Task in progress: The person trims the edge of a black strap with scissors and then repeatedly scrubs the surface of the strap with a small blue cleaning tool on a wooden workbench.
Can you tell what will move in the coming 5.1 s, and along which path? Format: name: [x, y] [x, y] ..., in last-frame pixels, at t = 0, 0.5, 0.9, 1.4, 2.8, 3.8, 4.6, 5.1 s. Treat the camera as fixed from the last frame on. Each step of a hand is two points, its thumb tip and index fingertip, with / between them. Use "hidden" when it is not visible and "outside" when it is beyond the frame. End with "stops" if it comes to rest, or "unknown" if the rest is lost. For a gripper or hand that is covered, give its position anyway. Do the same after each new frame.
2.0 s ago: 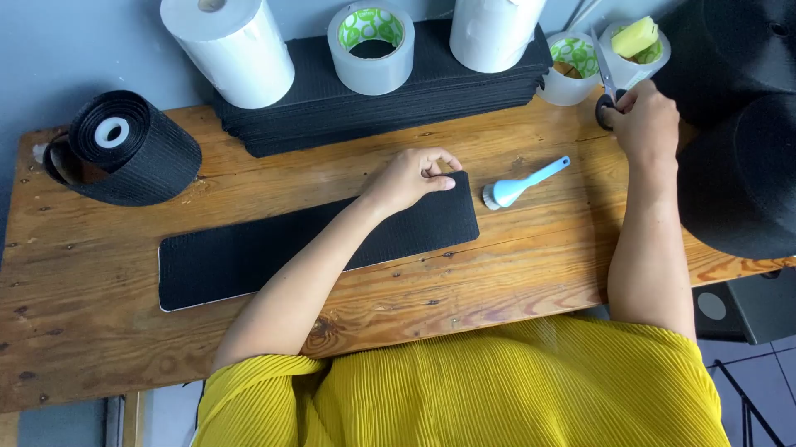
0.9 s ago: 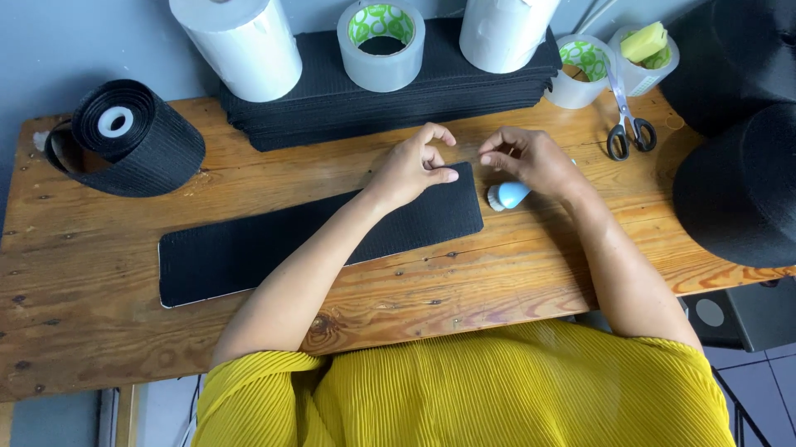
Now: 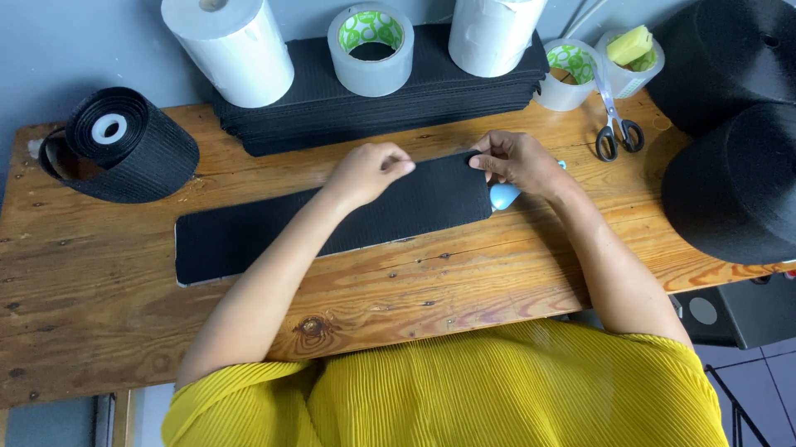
small light-blue brush: [510, 192] [524, 208] [523, 204] [461, 172] [447, 170] [442, 192] [448, 207] [444, 156]
black rectangular strap: [336, 219] [322, 221] [320, 222] [323, 220] [328, 223] stops
left hand: [411, 163]/[411, 159] [381, 173]/[388, 165] [384, 179]/[387, 170] [396, 195]/[390, 172] [400, 200]/[394, 178] [402, 199]/[394, 177] [398, 190]/[396, 177] [396, 187]/[396, 177]
right hand: [471, 165]/[472, 156] [512, 206]/[508, 180] [515, 213]/[521, 196] [460, 188]/[459, 161] [447, 171]/[446, 164] [439, 193]/[438, 187] [444, 212]/[435, 201] [442, 162]/[441, 146]

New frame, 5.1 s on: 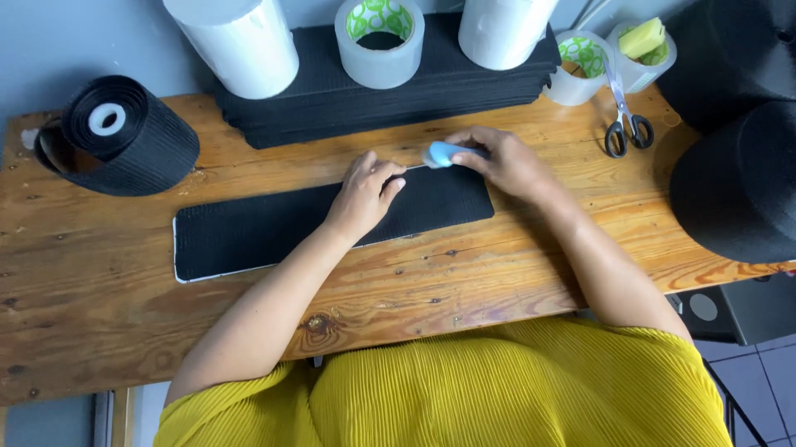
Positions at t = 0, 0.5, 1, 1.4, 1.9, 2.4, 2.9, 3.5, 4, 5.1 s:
small light-blue brush: [454, 154] [441, 177] [474, 140] [497, 142] [478, 156] [471, 157] [474, 154] [508, 129] [479, 154] [474, 164]
right hand: [450, 159]/[449, 143] [436, 190]/[430, 169] [467, 153]/[468, 131] [489, 155]/[486, 128] [471, 172]/[466, 144] [467, 174]/[467, 155] [468, 166]/[465, 146] [510, 141]/[507, 119] [478, 164]/[469, 140] [477, 174]/[464, 153]

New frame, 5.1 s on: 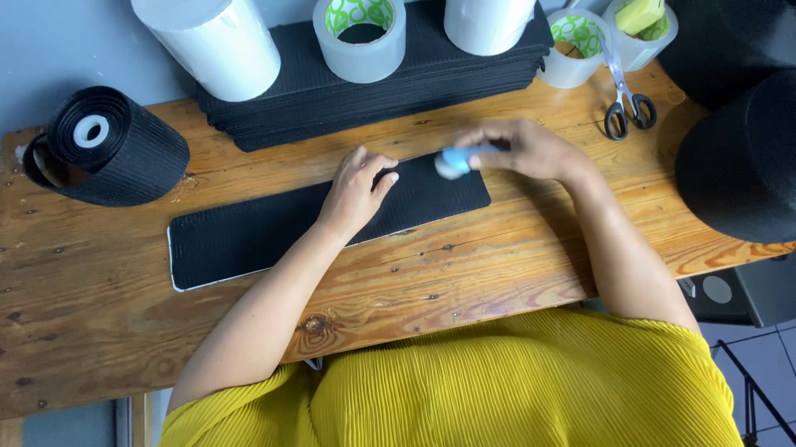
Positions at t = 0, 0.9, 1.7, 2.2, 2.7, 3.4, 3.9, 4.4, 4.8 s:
small light-blue brush: [466, 156] [438, 166] [459, 167] [444, 134] [464, 122] [534, 121] [525, 122] [514, 133] [508, 127]
black rectangular strap: [328, 217] [331, 215] [368, 197] [383, 203] [385, 196] [386, 198] [384, 192] [373, 197] [362, 199]
left hand: [394, 177]/[395, 166] [396, 173]/[397, 163] [385, 169]/[384, 156] [394, 170]/[402, 160] [382, 161]/[388, 142] [225, 217]/[200, 202] [236, 222]/[204, 197] [226, 225]/[199, 208] [217, 246]/[193, 214]
right hand: [469, 167]/[456, 146] [436, 175]/[430, 150] [462, 180]/[447, 159] [457, 141]/[457, 135] [472, 136]/[467, 98] [548, 131]/[548, 144] [528, 131]/[533, 142] [517, 145]/[524, 156] [512, 140]/[505, 144]

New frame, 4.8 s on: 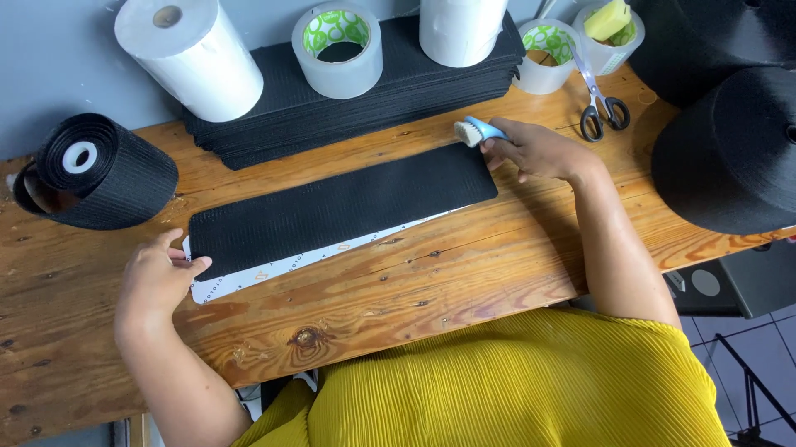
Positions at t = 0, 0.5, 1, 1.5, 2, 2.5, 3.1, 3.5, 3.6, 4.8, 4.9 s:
small light-blue brush: [484, 132] [480, 125] [478, 127] [470, 132] [465, 132] [468, 130] [503, 148] [450, 159] [470, 133] [487, 118] [482, 124]
left hand: [205, 261]/[180, 231] [260, 235]/[217, 182] [376, 234]/[366, 176] [375, 231]/[366, 180] [376, 232]/[368, 181] [377, 232]/[370, 183] [381, 229]/[374, 180] [387, 231]/[379, 181] stops
right hand: [488, 143]/[483, 148] [482, 136]/[482, 146] [479, 138]/[477, 143] [471, 139]/[471, 144] [468, 137]/[473, 139] [470, 138]/[477, 138] [506, 146]/[509, 140] [447, 161]/[447, 150] [471, 135]/[477, 122] [484, 128]/[487, 114] [478, 127]/[485, 113]

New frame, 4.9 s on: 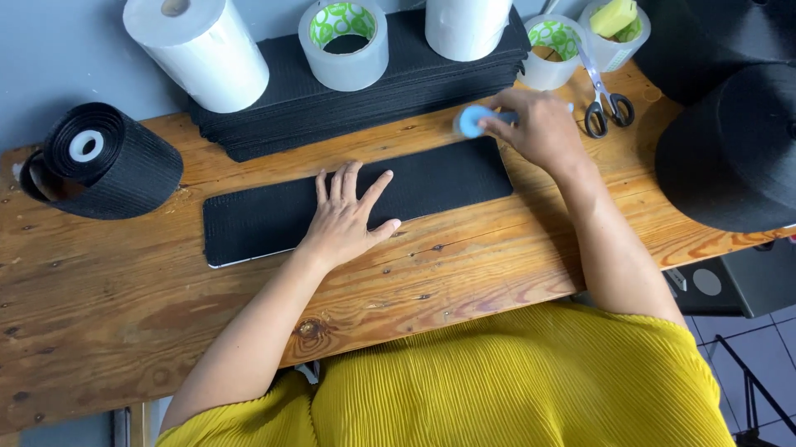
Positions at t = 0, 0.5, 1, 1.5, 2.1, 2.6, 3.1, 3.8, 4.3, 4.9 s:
small light-blue brush: [488, 119] [479, 136] [482, 136] [482, 146] [467, 159] [504, 114] [483, 138] [480, 128] [492, 120] [511, 102]
black rectangular strap: [358, 200] [358, 200] [358, 200] [358, 200] [358, 200] [359, 201] [359, 199] [366, 219] [344, 179] [338, 180]
strap with white printed backing: hidden hidden hidden hidden hidden hidden [362, 228] [379, 251] [342, 158] [337, 157]
right hand: [484, 122]/[491, 108] [474, 142]/[480, 130] [475, 136]/[476, 125] [474, 146]/[476, 138] [459, 159]/[458, 149] [496, 143]/[502, 125] [487, 164]/[488, 135] [485, 146]/[484, 128] [487, 134]/[481, 119] [486, 114]/[491, 112]

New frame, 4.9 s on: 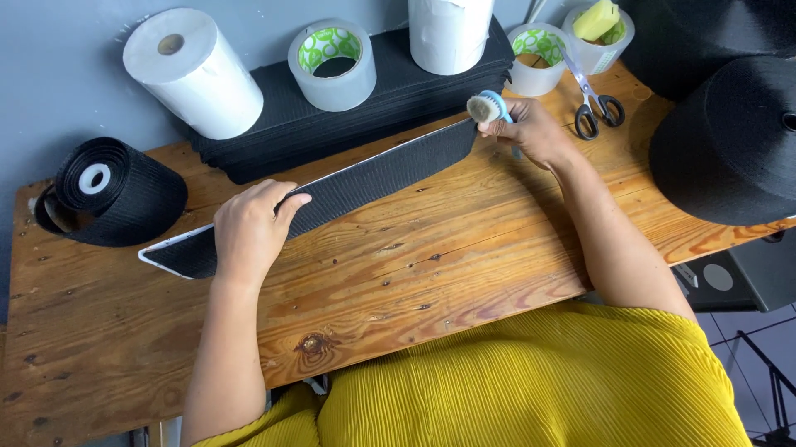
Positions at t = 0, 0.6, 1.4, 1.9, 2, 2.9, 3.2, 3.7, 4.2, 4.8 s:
small light-blue brush: [498, 112] [500, 110] [499, 110] [501, 110] [500, 111] [497, 114] [502, 114] [536, 95] [540, 92] [521, 111]
black rectangular strap: [333, 197] [332, 197] [329, 202] [331, 201] [332, 201] [332, 201] [334, 198] [363, 176] [364, 167] [361, 191]
strap with white printed backing: [328, 176] [327, 179] [324, 182] [325, 182] [326, 182] [326, 184] [329, 182] [356, 154] [358, 150] [366, 222]
left hand: [306, 196]/[297, 189] [305, 196]/[299, 191] [306, 198]/[300, 192] [308, 194]/[305, 188] [308, 195]/[304, 188] [313, 197]/[309, 189] [313, 195]/[309, 191] [271, 201]/[263, 195] [240, 201]/[230, 194] [221, 212]/[216, 203]
right hand: [474, 124]/[479, 122] [478, 119]/[476, 122] [480, 126]/[480, 122] [482, 125]/[483, 120] [484, 125]/[483, 117] [479, 130]/[482, 121] [482, 128]/[490, 121] [514, 106]/[524, 101] [523, 104]/[525, 98] [512, 127]/[514, 121]

